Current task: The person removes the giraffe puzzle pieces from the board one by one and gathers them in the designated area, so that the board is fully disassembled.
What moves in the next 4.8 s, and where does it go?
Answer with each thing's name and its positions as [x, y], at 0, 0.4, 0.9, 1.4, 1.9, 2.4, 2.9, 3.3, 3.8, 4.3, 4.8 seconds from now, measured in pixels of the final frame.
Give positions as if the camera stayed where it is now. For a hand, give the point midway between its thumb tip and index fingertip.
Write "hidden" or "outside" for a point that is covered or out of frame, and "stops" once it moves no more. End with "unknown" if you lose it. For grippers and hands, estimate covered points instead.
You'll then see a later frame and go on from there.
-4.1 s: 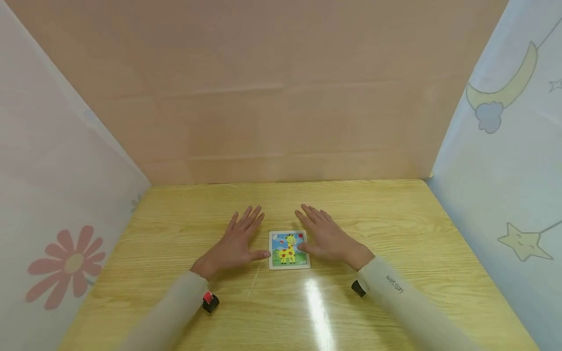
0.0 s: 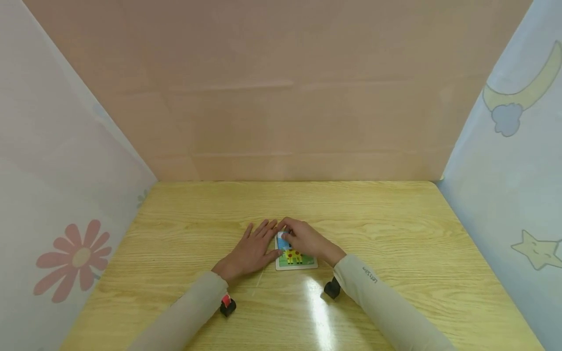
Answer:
blue puzzle piece with white corner: [283, 239] [283, 238] [287, 235] [304, 232] [325, 226] [334, 225] stops
right hand: [282, 235] [283, 233] [288, 232] [309, 229] [331, 223] [340, 223] [341, 224] [335, 224] [304, 241] [301, 246] [296, 247]

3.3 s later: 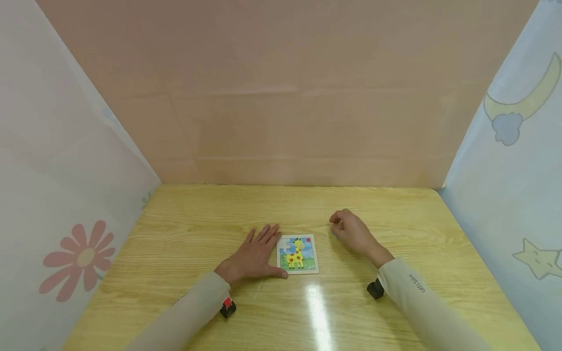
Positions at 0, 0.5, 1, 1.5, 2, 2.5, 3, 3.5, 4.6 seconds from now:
right hand: [336, 228] [305, 245] [301, 250] [297, 251] stops

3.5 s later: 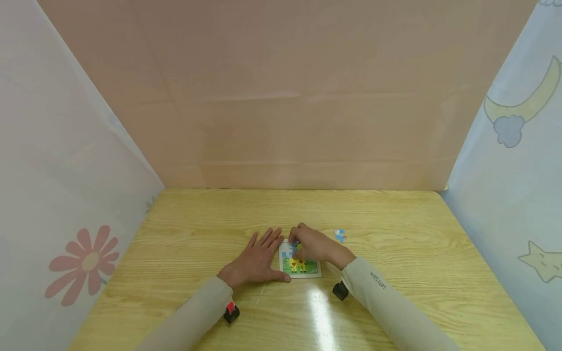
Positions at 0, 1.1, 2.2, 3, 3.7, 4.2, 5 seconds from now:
giraffe head puzzle piece: [296, 246] [298, 246] [324, 235] [352, 232] [355, 233] stops
right hand: [295, 253] [299, 252] [326, 236] [358, 231] [360, 233] [358, 223] [318, 240]

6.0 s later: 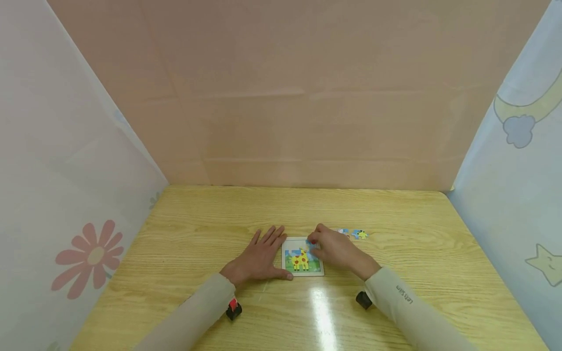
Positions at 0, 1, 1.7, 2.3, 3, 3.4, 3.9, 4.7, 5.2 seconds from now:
blue puzzle piece with red sun: [312, 245] [313, 243] [311, 242] [326, 238] [359, 233] [376, 233] stops
right hand: [314, 250] [313, 249] [316, 252] [327, 243] [363, 235] [378, 234] [382, 236] [381, 236] [374, 231]

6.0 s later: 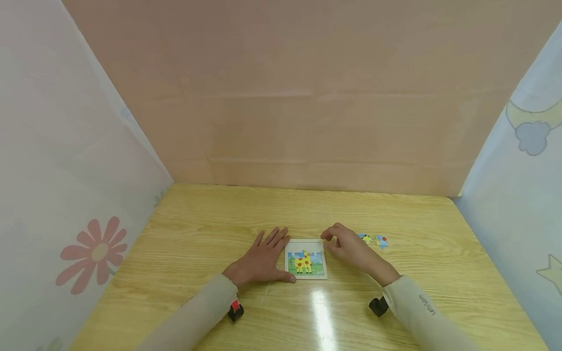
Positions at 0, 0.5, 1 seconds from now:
right hand: [329, 245] [311, 261] [302, 265]

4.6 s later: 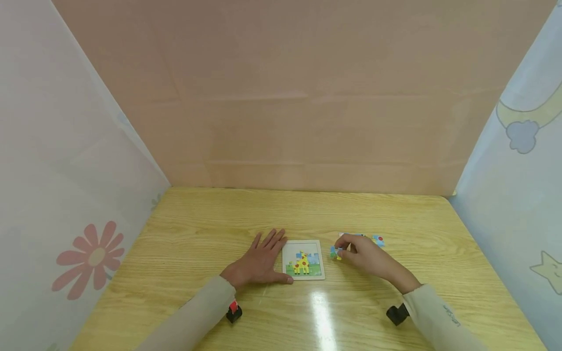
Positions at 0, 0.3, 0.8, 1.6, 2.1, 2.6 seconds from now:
blue-green puzzle piece with giraffe rump: [335, 253] [344, 256] [347, 253] [350, 253] stops
right hand: [342, 255] [353, 256] [356, 254] [335, 254] [308, 264] [305, 263]

